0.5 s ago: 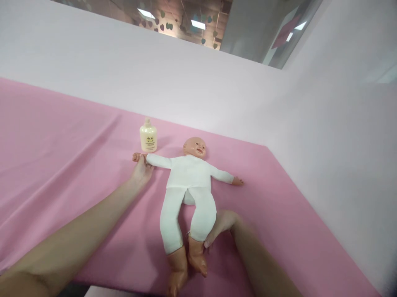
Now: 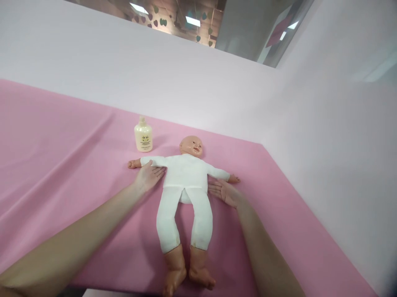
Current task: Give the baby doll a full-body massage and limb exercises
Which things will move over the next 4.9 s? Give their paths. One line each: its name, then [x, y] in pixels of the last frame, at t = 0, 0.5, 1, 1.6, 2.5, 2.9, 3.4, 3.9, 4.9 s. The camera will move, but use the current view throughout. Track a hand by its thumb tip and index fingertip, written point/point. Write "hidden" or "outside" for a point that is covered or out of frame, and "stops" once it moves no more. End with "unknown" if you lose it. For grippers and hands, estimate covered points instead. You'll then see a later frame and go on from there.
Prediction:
left hand: [153, 160]/[161, 161] [179, 179]/[177, 165] [174, 173]/[176, 171] [161, 234]/[174, 229] [175, 183]/[180, 195] [176, 195]/[186, 205] [132, 254]/[154, 260] [147, 263]/[161, 267] [172, 181]/[176, 196]
right hand: [216, 177]/[209, 181] [228, 172]/[223, 168] [231, 170]/[229, 167] [229, 170]/[229, 166] [217, 173]/[225, 162] [203, 185]/[202, 177] [229, 171]/[233, 165] unknown

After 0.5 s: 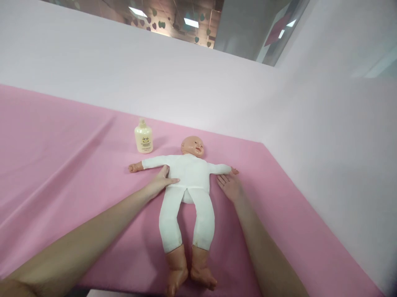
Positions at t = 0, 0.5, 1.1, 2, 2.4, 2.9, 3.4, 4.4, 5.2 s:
left hand: [180, 180]/[177, 166] [174, 174]/[177, 172] [163, 235]/[176, 229] [175, 183]/[180, 196] [176, 195]/[187, 205] [134, 255]/[156, 260] [149, 264]/[163, 268] [173, 182]/[176, 197] [145, 257]/[164, 261]
right hand: [228, 171]/[224, 168] [231, 170]/[230, 167] [230, 169]/[230, 165] [217, 173]/[225, 162] [204, 185]/[202, 177] [230, 171]/[233, 164] unknown

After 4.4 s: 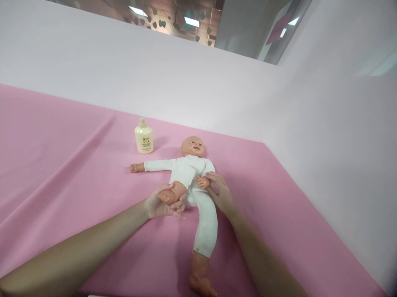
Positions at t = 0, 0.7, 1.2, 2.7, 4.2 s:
left hand: [174, 183]/[178, 199] [145, 264]/[165, 268] [170, 184]/[173, 200] unknown
right hand: [206, 184]/[206, 175] [237, 171]/[236, 169] [220, 176]/[224, 166] [237, 171]/[242, 165] [237, 172]/[240, 168]

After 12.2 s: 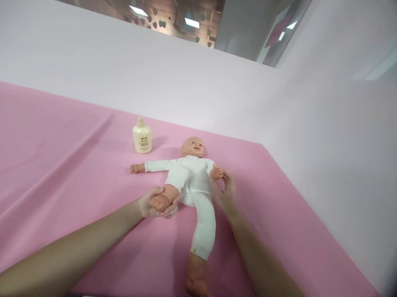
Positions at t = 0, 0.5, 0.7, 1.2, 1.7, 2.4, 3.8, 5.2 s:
left hand: [163, 188]/[170, 201] [167, 193]/[175, 207] [148, 223]/[164, 236] [145, 258]/[166, 262] [160, 185]/[163, 199] [170, 186]/[175, 203] [172, 180]/[176, 196] [149, 202]/[160, 221]
right hand: [214, 179]/[218, 169] [209, 182]/[210, 172] [221, 174]/[227, 164] [237, 172]/[237, 169] [224, 173]/[230, 164] [206, 182]/[206, 173] [205, 183]/[203, 175] [237, 171]/[240, 166]

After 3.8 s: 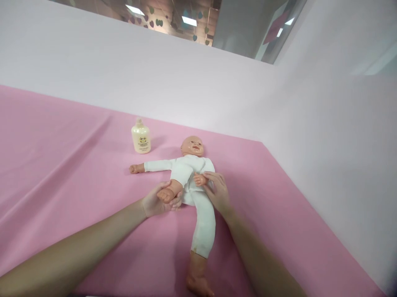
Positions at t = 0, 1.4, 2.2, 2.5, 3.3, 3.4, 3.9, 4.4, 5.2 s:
left hand: [172, 180]/[176, 196] [149, 202]/[160, 221] [155, 215]/[172, 230] [144, 240]/[168, 228] unknown
right hand: [205, 182]/[203, 174] [237, 170]/[240, 164] [221, 172]/[226, 165] [238, 170]/[239, 166] [217, 176]/[222, 166] [212, 180]/[213, 170] [206, 182]/[205, 173] [238, 169]/[240, 165] [214, 179]/[216, 168]

